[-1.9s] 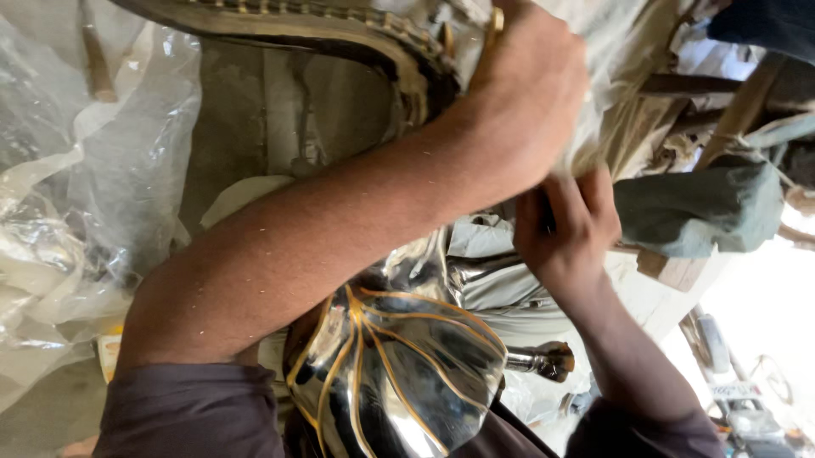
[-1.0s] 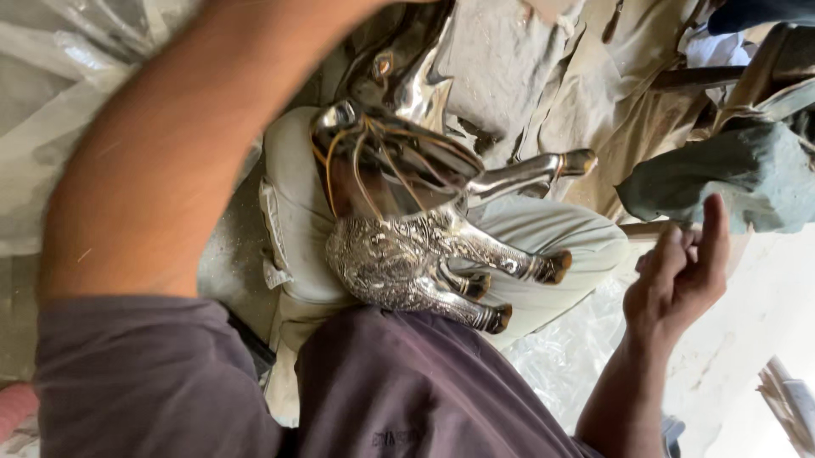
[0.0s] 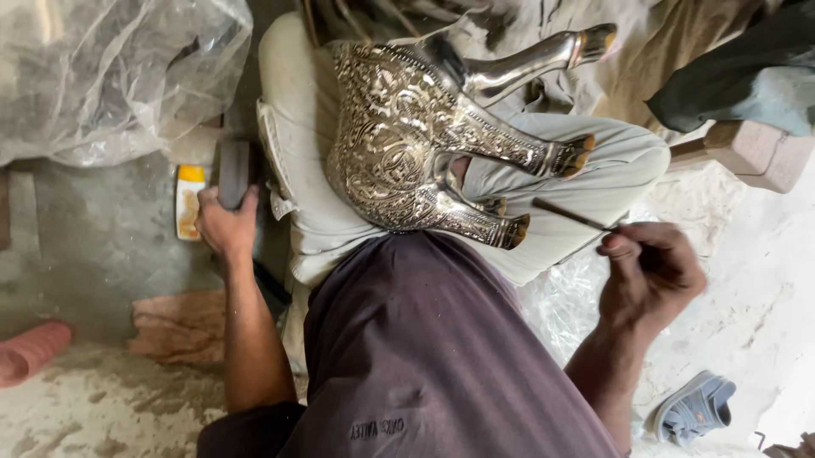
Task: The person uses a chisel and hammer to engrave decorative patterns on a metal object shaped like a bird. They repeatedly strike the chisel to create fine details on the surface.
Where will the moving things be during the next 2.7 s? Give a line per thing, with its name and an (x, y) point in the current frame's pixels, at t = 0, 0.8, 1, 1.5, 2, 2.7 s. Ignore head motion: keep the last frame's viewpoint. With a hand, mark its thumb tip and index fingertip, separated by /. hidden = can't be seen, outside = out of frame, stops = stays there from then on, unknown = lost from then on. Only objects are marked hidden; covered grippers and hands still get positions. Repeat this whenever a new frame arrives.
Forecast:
engraved metal elephant statue: (401, 127) (461, 147) (470, 127) (563, 232) stops
thin metal chisel: (588, 223) (426, 272) (421, 261) (427, 208) (691, 166) (675, 196)
dark rectangular sharpening stone: (232, 173) (342, 195) (342, 195) (342, 195) (342, 195) hidden
left hand: (251, 189)/(220, 189) (427, 296)/(431, 269) (428, 277)/(429, 250) (453, 220)/(436, 187) (685, 211)/(694, 157) (647, 200)/(703, 185)
right hand: (616, 238)/(621, 235) (533, 248)/(534, 227) (543, 234)/(545, 224) (556, 287)/(567, 278) (530, 278)/(547, 279) (681, 319)/(740, 315)

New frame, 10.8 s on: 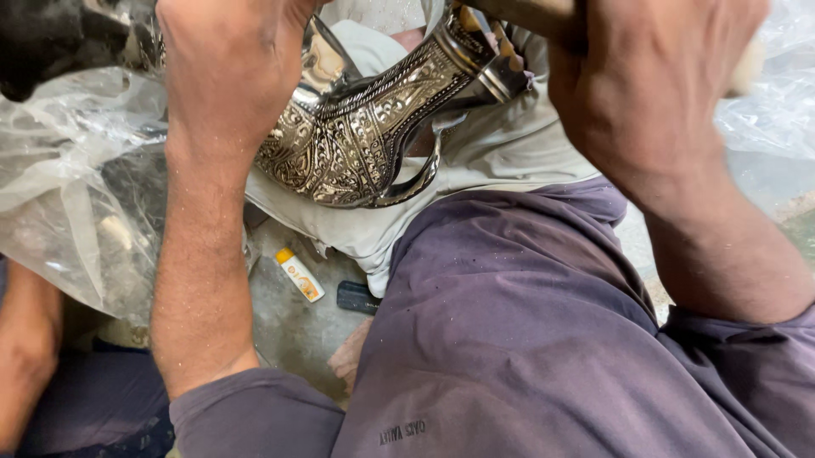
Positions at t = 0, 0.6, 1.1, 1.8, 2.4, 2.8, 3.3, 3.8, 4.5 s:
thin metal chisel: hidden outside outside outside outside outside outside outside (239, 38)
flat wooden mallet: (541, 15) (522, 4) (546, 26) (480, 20) (492, 17) (502, 23) (447, 6) outside outside
left hand: outside outside (299, 0)/outside outside (293, 3)/outside (293, 7)/outside (279, 11)/outside (273, 11)/outside (253, 54)/(231, 37)
right hand: (576, 39)/(595, 18) (545, 41)/outside (519, 59)/outside (543, 67)/(554, 11) (548, 64)/(556, 15) (553, 55)/(550, 12) (567, 41)/(552, 17) (545, 18)/(555, 11) outside

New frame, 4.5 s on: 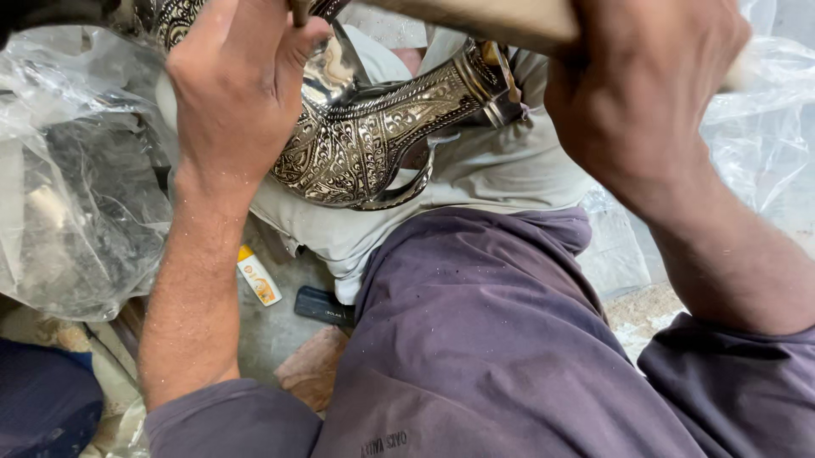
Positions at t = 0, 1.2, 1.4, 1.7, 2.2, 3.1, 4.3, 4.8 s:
thin metal chisel: (299, 13) (274, 32) (269, 31) hidden hidden (182, 16) outside outside
flat wooden mallet: (503, 20) (507, 4) outside hidden hidden hidden outside outside
left hand: (310, 32)/(289, 10) (287, 49)/(265, 22) (276, 48)/(255, 21) (261, 32)/(244, 22) (232, 23)/(213, 21) (226, 20)/(201, 36) outside outside
right hand: (602, 33)/outside outside outside outside outside outside outside outside

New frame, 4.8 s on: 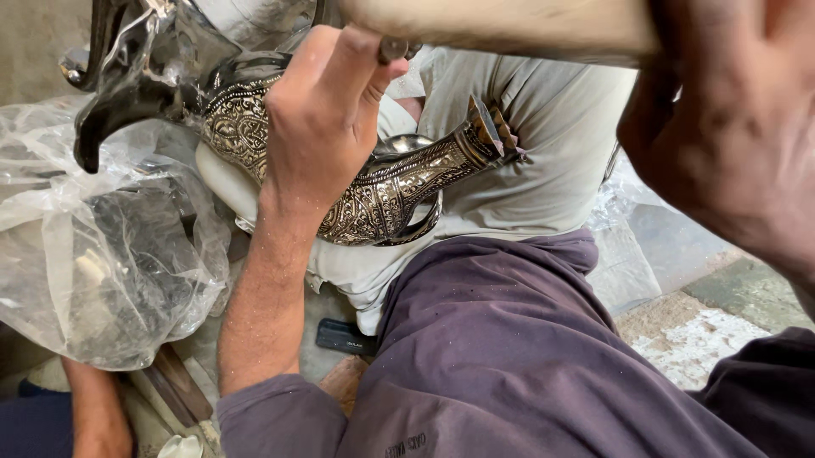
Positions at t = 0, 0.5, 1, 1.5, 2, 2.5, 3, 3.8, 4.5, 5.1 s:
thin metal chisel: (391, 52) (384, 53) (384, 42) (379, 51) (376, 45) (380, 61) (364, 72) (354, 70) (338, 81) hidden
flat wooden mallet: (528, 25) (530, 37) (571, 30) (652, 33) (649, 40) (539, 32) (508, 43) (619, 35) (595, 29) (479, 49)
left hand: (398, 59)/(383, 40) (396, 63)/(380, 16) (390, 69)/(378, 32) (395, 66)/(376, 36) (387, 70)/(372, 26) (384, 74)/(372, 49) (381, 75)/(357, 43) (368, 87)/(351, 57) (357, 93)/(336, 70) (356, 96)/(338, 75)
right hand: (682, 55)/outside (682, 56)/outside (661, 53)/(642, 16) (669, 61)/(648, 32) (664, 65)/(638, 37) (660, 58)/(640, 41) (661, 57)/(644, 49) (650, 62)/(634, 45) (632, 55)/(640, 40) (617, 56)/(598, 16)

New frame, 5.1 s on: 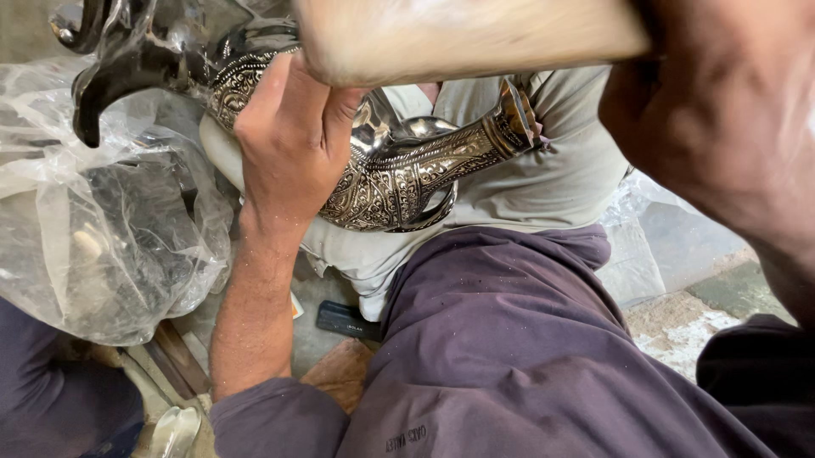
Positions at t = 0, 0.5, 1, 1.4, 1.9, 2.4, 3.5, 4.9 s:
flat wooden mallet: (497, 33) (485, 44) (474, 42) (472, 51) (449, 48) (416, 65) (391, 170) outside
left hand: (362, 76)/(343, 51) (357, 85)/(342, 61) (343, 84)/(332, 61) (349, 83)/(326, 56) (325, 105)/(311, 88) (331, 120)/(319, 98) (326, 140)/(310, 120) (170, 226)/(148, 224)
right hand: (642, 52)/(628, 6) (620, 55)/outside (651, 56)/outside (638, 60)/outside (632, 58)/(589, 1) (606, 60)/(569, 13) (549, 53)/(501, 12) (712, 6)/outside

